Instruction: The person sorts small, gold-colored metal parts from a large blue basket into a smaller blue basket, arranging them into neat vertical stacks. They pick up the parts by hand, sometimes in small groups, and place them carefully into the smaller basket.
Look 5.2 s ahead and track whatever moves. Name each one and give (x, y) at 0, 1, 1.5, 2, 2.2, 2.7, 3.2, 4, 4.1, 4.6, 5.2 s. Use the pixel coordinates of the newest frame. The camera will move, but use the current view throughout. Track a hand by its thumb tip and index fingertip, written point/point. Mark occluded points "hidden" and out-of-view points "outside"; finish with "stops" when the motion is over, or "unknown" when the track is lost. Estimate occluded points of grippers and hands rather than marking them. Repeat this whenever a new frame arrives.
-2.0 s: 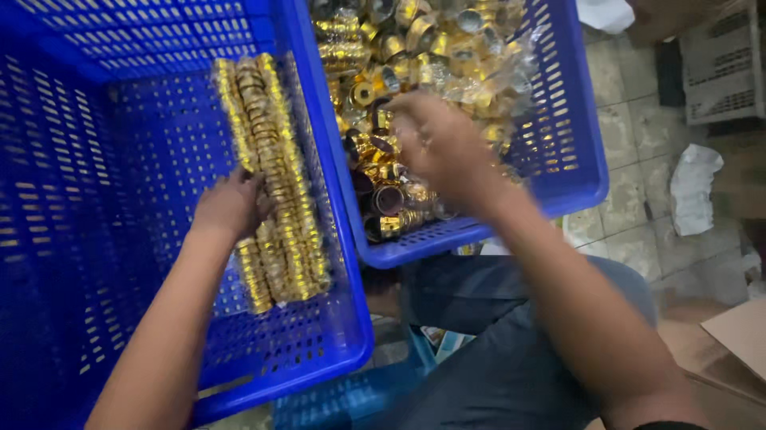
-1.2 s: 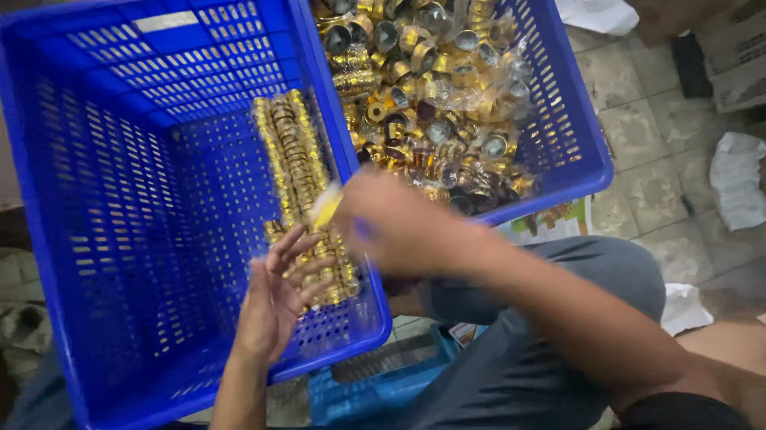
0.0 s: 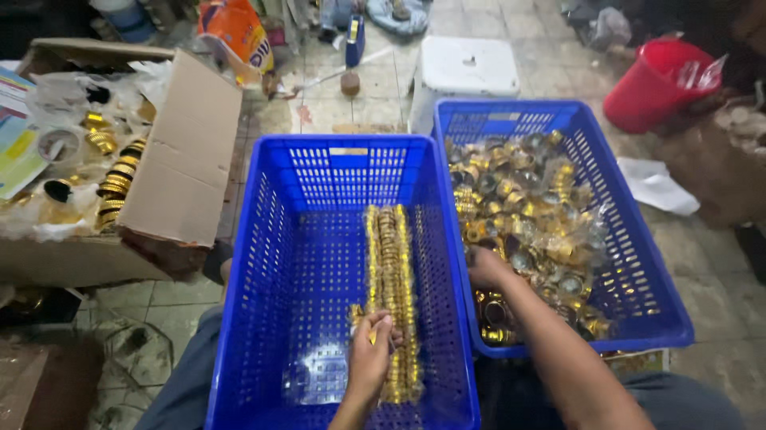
gold metal cap in clear wrap: (373, 333) (425, 342) (430, 344) (413, 340) (407, 278) (346, 290) (357, 284) (361, 300) (359, 300) (362, 301) (366, 299)
left hand: (387, 319)/(390, 314) (391, 321)/(408, 320) (398, 334)/(400, 328) (412, 341)/(400, 327) (407, 289)/(384, 272) (356, 293)/(334, 289) (363, 296)/(347, 284) (361, 315)/(351, 299) stops
right hand: (455, 273)/(465, 265) (420, 365)/(409, 339) (431, 357)/(421, 342) (425, 361)/(423, 361) (435, 351)/(421, 322) (425, 359)/(415, 351) (431, 356)/(418, 354) (433, 355)/(421, 355) (432, 354)/(421, 354) (432, 355)/(422, 354) (429, 363)/(428, 358)

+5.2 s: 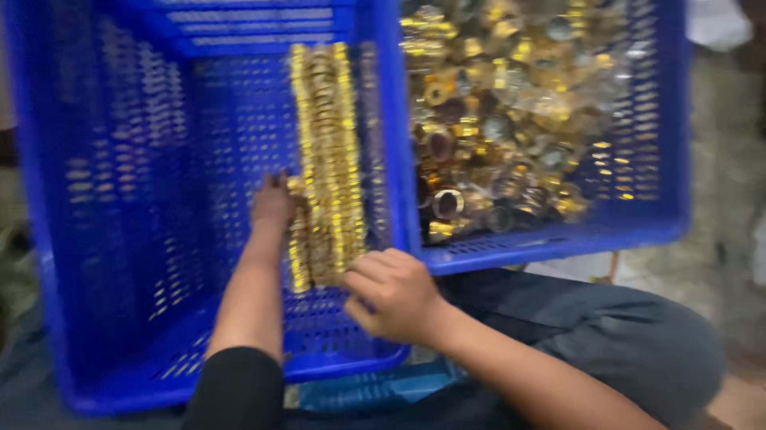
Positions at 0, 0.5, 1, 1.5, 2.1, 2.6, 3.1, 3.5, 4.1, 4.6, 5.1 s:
gold metal cap in clear wrap: hidden hidden hidden hidden (308, 215) (317, 205) (321, 206) (310, 234) (313, 215) (316, 215) (310, 220)
gold metal cap in clear wrap: hidden (461, 172) (461, 172) (461, 172) (461, 172) (461, 172) (407, 142) (327, 250) (339, 212) (327, 218) (317, 229)
left hand: (296, 196)/(284, 173) (280, 197)/(269, 188) (277, 208)/(275, 188) (276, 212)/(277, 195) (296, 191)/(306, 177) (334, 198)/(329, 178) (317, 185)/(309, 164) (303, 180)/(326, 170) (297, 174)/(318, 188) (295, 174)/(321, 190) (275, 172)/(316, 192)
right hand: (351, 293)/(349, 289) (349, 303)/(357, 294) (452, 172)/(441, 163) (414, 182)/(409, 173) (458, 128)/(419, 151) (408, 201)/(407, 177) (414, 172)/(389, 161) (320, 278)/(336, 268) (351, 239)/(339, 232) (332, 242)/(323, 237) (336, 248)/(314, 205)

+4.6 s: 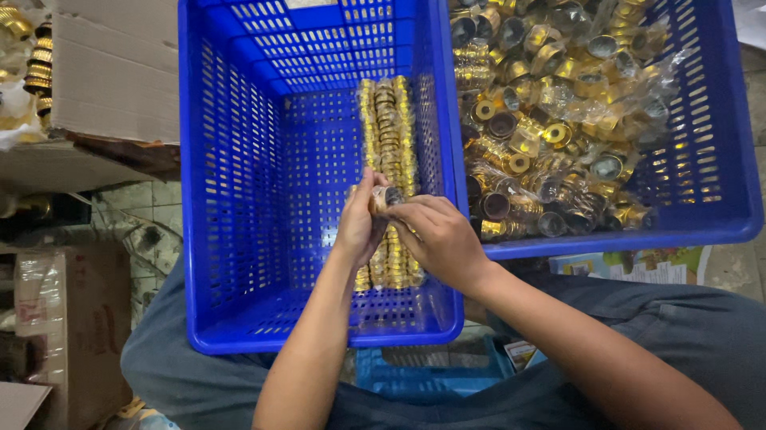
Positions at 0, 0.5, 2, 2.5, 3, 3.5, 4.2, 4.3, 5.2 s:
gold metal cap in clear wrap: (381, 201) (375, 204) (379, 216) (312, 149) (341, 173) (355, 188) stops
left hand: (364, 170)/(385, 185) (349, 169)/(380, 187) (377, 191)/(392, 194) (319, 141)/(314, 145) (355, 171)/(343, 164) (362, 189)/(353, 172) (365, 196)/(346, 172) (367, 198)/(348, 174) (364, 207)/(349, 178)
right hand: (394, 220)/(387, 213) (397, 225)/(381, 185) (383, 240)/(387, 180) (390, 229)/(382, 192) (391, 230)/(382, 216) stops

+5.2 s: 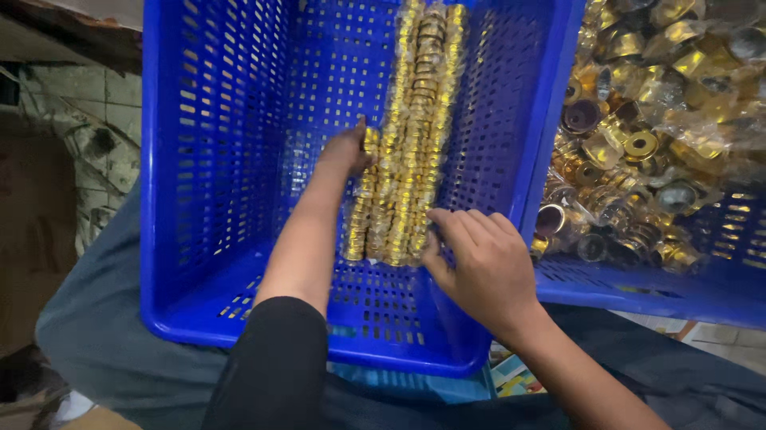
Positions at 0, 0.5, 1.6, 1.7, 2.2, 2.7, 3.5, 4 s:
left hand: (373, 160)/(362, 120) (380, 177)/(366, 120) (375, 196)/(365, 126) (377, 197)/(364, 126) (383, 186)/(365, 125) (378, 190)/(364, 127) (379, 181)/(367, 126) (381, 176)/(372, 127)

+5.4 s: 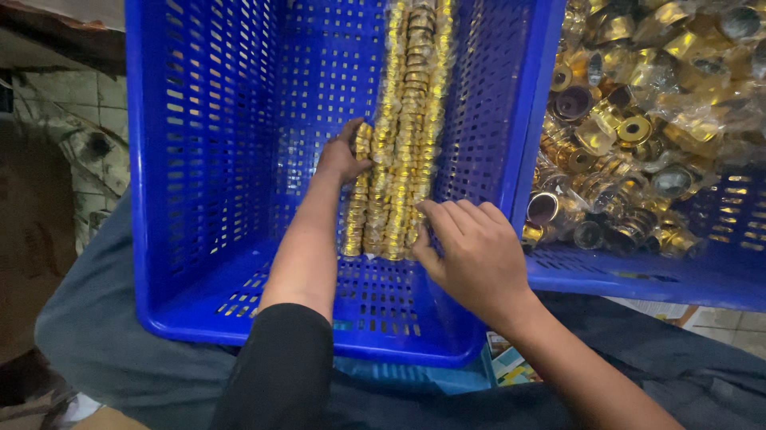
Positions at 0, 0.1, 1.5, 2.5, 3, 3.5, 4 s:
gold metal cap in clear wrap: (595, 135) (595, 135) (595, 135) (595, 135) (599, 116) (598, 97) (438, 143)
gold metal cap in clear wrap: (670, 182) (670, 182) (670, 182) (670, 182) (670, 182) (670, 182) (699, 148)
left hand: (372, 164)/(361, 120) (372, 164)/(362, 121) (372, 156)/(364, 125) (393, 112)/(393, 79) (497, 155)/(500, 119) (488, 139)/(495, 104) (421, 110)/(456, 104)
right hand: (423, 228)/(420, 211) (424, 226)/(420, 211) (424, 226)/(420, 212) (601, 143)/(620, 126) (607, 134)/(603, 119) (591, 108)/(570, 97) (703, 138)/(697, 159)

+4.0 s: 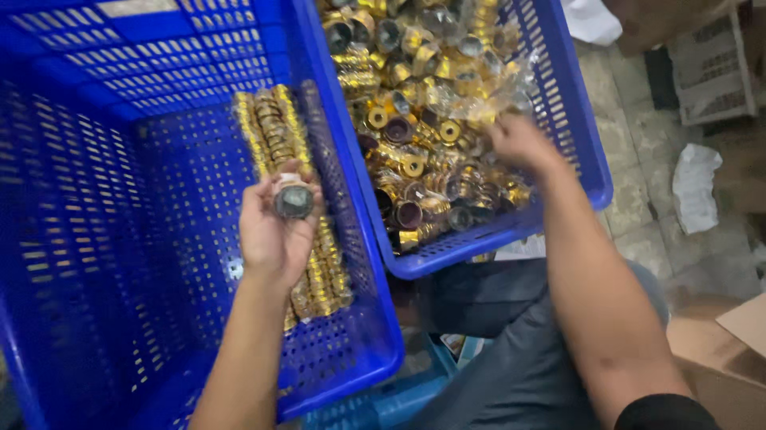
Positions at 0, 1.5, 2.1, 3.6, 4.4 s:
gold metal cap in clear wrap: (293, 198) (340, 191) (336, 195) (230, 182) (254, 204)
gold metal cap in clear wrap: (494, 129) (356, 188) (353, 190) hidden hidden
left hand: (267, 180)/(294, 165) (341, 190)/(350, 179) (356, 205)/(338, 181) (247, 175)/(222, 173) (262, 199)/(238, 185)
right hand: (483, 123)/(492, 138) (352, 248)/(344, 202) (357, 248)/(343, 206) (355, 248)/(315, 215) (355, 245)/(316, 217)

